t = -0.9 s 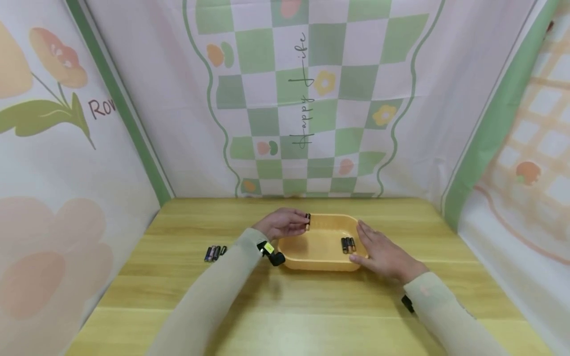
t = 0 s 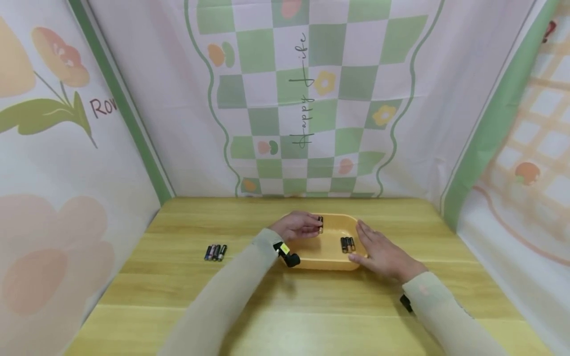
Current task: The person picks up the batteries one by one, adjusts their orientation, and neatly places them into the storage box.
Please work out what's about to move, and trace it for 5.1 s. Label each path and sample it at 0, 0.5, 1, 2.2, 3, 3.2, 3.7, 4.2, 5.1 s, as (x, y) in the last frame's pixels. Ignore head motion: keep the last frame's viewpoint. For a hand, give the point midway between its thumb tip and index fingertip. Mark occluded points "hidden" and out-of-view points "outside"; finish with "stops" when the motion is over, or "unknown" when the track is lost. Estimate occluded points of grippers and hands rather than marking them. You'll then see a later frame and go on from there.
black and gold battery: (321, 224) (326, 229) (335, 239) (339, 245) stops
left hand: (334, 222) (340, 227) (349, 238) (351, 243) (351, 243) (351, 244) (343, 237) (326, 231) (275, 230)

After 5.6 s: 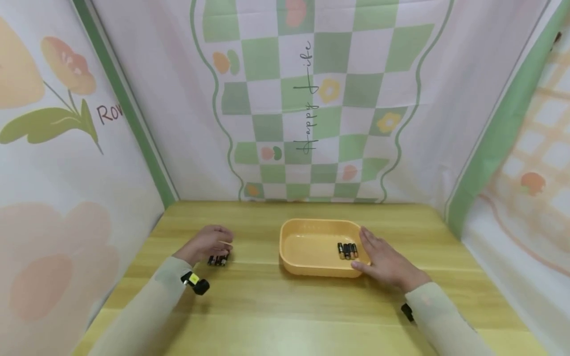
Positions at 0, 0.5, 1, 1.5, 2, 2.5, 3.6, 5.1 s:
left hand: (244, 236) (227, 241) (217, 248) (219, 250) (223, 250) (224, 255) (224, 256) (224, 246)

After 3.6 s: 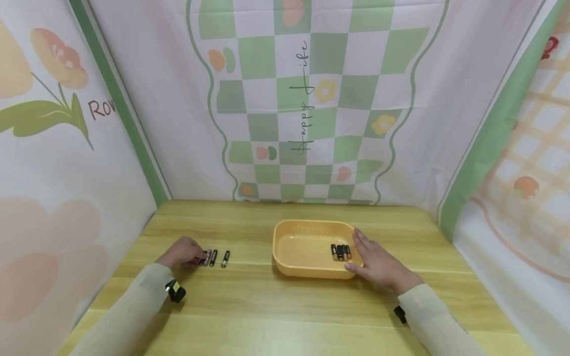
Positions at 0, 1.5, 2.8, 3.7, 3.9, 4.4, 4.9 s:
blue and black battery: (201, 259) (201, 255) (215, 234) (226, 229) (231, 228) (239, 224) (248, 222)
left hand: (217, 256) (216, 246) (227, 229) (239, 223) (243, 222) (252, 218) (262, 216)

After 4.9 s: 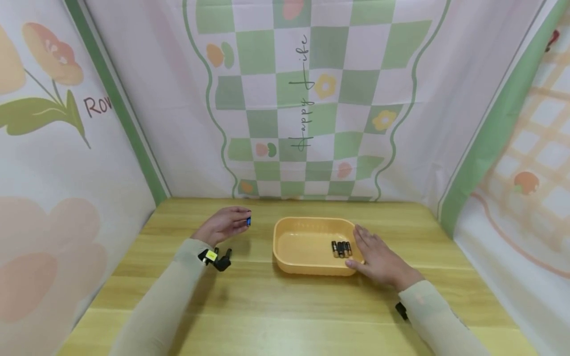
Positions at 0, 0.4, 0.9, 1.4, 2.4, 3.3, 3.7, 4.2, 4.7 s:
blue and black battery: (248, 220) (260, 218) (275, 216) (288, 220) (307, 228) (315, 234) (318, 235) (327, 240) (331, 245)
left hand: (262, 214) (273, 212) (289, 210) (302, 214) (322, 222) (329, 228) (332, 231) (342, 237) (346, 240)

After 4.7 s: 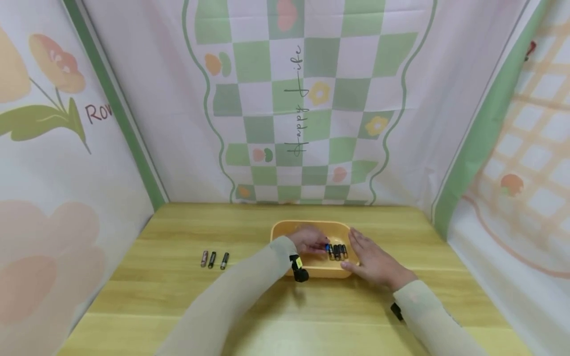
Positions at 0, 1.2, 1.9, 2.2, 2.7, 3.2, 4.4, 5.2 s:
left hand: (342, 242) (340, 249) (341, 246) (337, 245) (323, 240) (308, 235) (253, 239) (236, 244)

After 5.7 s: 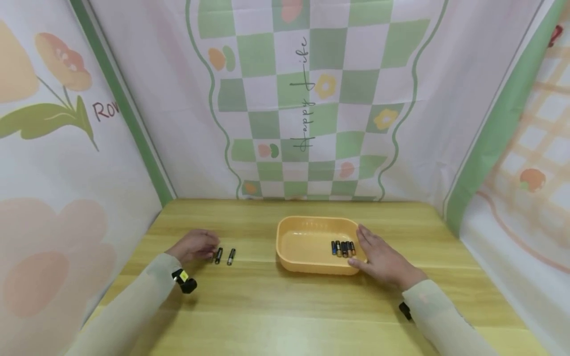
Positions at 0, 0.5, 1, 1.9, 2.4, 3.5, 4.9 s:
pink battery: (211, 255) (211, 255) (213, 255) (210, 252) (209, 242) (206, 242) (211, 229)
left hand: (230, 241) (224, 249) (225, 252) (224, 250) (222, 239) (220, 239) (224, 225)

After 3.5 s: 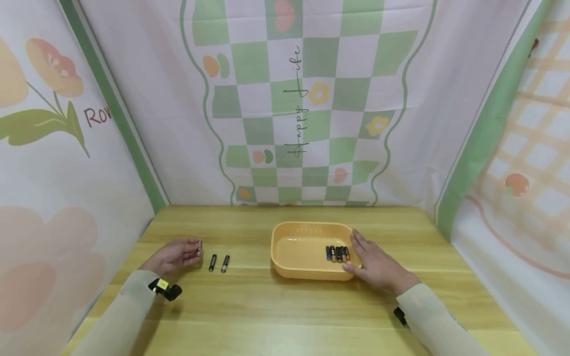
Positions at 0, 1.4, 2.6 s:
pink battery: (199, 248) (205, 234) (228, 225)
left hand: (214, 245) (218, 231) (240, 222)

